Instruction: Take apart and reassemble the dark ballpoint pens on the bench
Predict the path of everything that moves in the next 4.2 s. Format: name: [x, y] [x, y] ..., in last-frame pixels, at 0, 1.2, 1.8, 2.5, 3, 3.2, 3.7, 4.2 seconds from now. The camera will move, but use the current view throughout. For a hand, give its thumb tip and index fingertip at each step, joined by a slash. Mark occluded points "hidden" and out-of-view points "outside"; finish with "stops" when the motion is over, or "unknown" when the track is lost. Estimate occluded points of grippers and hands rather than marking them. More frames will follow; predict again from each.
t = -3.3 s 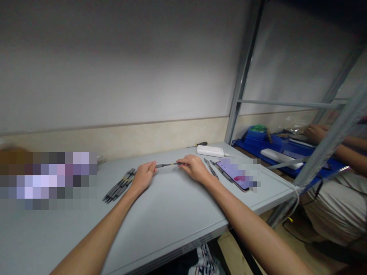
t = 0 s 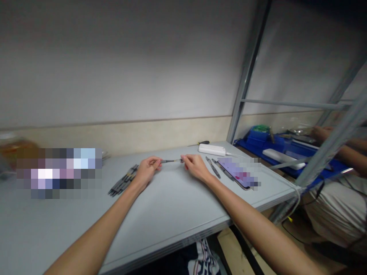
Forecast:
dark ballpoint pen: [170, 161] [169, 160] [170, 161] [174, 164] [174, 166] [173, 166] [174, 164] [185, 165]
left hand: [163, 160]/[162, 161] [163, 161]/[162, 163] [164, 161]/[162, 164] [164, 161]/[165, 162] [168, 168]/[167, 174] [167, 168]/[166, 174] [166, 167]/[168, 170] [179, 172]/[178, 171]
right hand: [182, 156]/[182, 164] [179, 161]/[179, 155] [180, 162]/[179, 161] [182, 162]/[184, 169] [181, 160]/[188, 169] [180, 162]/[186, 169] [180, 160]/[186, 168] [192, 147]/[190, 149]

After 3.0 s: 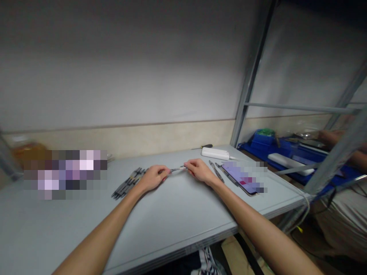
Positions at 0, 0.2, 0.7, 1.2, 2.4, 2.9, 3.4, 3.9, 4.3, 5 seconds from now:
dark ballpoint pen: [177, 170] [176, 169] [177, 168] [188, 169] [202, 176] [203, 175] [200, 166] [195, 167] [198, 166] hidden
left hand: [171, 172]/[170, 178] [170, 171]/[169, 177] [169, 171]/[171, 174] [182, 176]/[181, 175] [179, 177]/[179, 182] stops
right hand: [184, 164]/[191, 173] [183, 166]/[189, 173] [183, 164]/[189, 172] [195, 151]/[193, 153] [205, 151]/[210, 159] [206, 149]/[209, 158] [204, 149]/[199, 149] [192, 170]/[194, 161] [200, 167]/[199, 164] [206, 167]/[202, 164]

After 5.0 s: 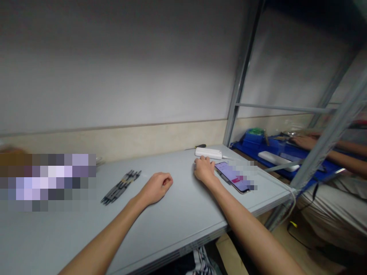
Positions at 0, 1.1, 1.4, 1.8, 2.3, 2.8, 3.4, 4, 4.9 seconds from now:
dark ballpoint pen: hidden [162, 180] [168, 175] [170, 172] [172, 174] [171, 173] [167, 170] stops
left hand: [171, 180]/[171, 186] [163, 178]/[163, 180] [168, 177]/[169, 172] [166, 174]/[167, 176] [172, 176]/[168, 181] [170, 176]/[171, 175] [163, 168]/[162, 177] [161, 169]/[160, 178] [159, 168]/[158, 176]
right hand: [199, 167]/[196, 164] [173, 182]/[170, 174] [173, 174]/[173, 174] [172, 178]/[171, 171] [173, 175]/[175, 175] [177, 171]/[177, 171] [169, 171]/[173, 171] [174, 171]/[178, 173] [176, 169]/[177, 169]

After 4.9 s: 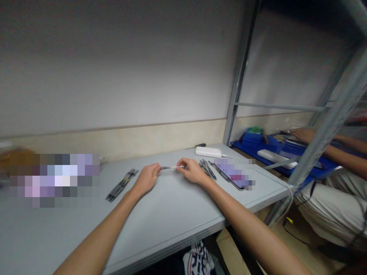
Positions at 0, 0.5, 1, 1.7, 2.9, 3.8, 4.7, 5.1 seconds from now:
dark ballpoint pen: [169, 168] [167, 167] [163, 167] [160, 164] [160, 163] [161, 165] [162, 164] [167, 166]
dark pen end section: hidden [181, 162] [182, 159] [186, 155] [197, 146] [192, 148] [185, 161] [184, 164]
left hand: [160, 167]/[160, 175] [162, 166]/[160, 177] [160, 165]/[158, 176] [158, 164]/[157, 172] [157, 163]/[157, 171] [158, 164]/[157, 172] [157, 164]/[159, 166] [161, 166]/[163, 169]
right hand: [177, 168]/[177, 168] [180, 165]/[177, 162] [183, 161]/[180, 159] [186, 154]/[186, 152] [199, 145]/[199, 147] [194, 149]/[195, 149] [181, 162]/[179, 159] [178, 164]/[177, 168]

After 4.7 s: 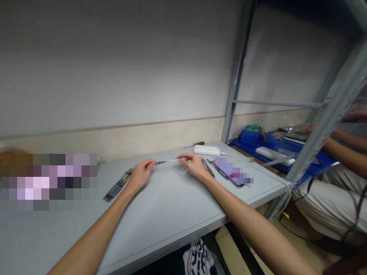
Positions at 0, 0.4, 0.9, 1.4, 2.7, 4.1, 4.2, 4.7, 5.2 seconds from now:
dark ballpoint pen: [161, 163] [165, 165] [162, 162] [164, 161] [165, 169] [167, 165] [168, 165] [169, 166] [171, 163]
dark pen end section: [183, 159] [182, 162] [176, 161] [177, 161] hidden hidden hidden hidden hidden
left hand: [155, 163]/[157, 165] [159, 165]/[161, 168] [154, 162]/[156, 161] [156, 163]/[158, 162] [159, 167]/[159, 171] [159, 164]/[163, 166] [160, 164]/[163, 166] [161, 165]/[163, 166] [163, 166]/[165, 167]
right hand: [179, 160]/[177, 158] [176, 163]/[175, 167] [176, 161]/[175, 160] [179, 158]/[177, 158] [175, 164]/[180, 175] [176, 163]/[182, 172] [177, 164]/[182, 172] [178, 164]/[184, 171] [179, 156]/[183, 166]

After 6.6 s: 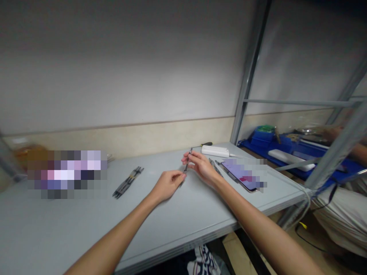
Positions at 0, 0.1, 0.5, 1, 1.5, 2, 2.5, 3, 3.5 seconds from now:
dark ballpoint pen: [187, 164] [196, 161] [203, 172] [203, 171] [204, 173] [204, 170] [201, 168] [194, 171] [200, 174]
right hand: [188, 155]/[186, 155] [197, 149]/[196, 150] [205, 148]/[209, 157] [206, 145]/[209, 158] [205, 147]/[209, 157] [206, 146]/[209, 157] [207, 145]/[202, 152] [188, 163]/[187, 159] [192, 167]/[194, 162]

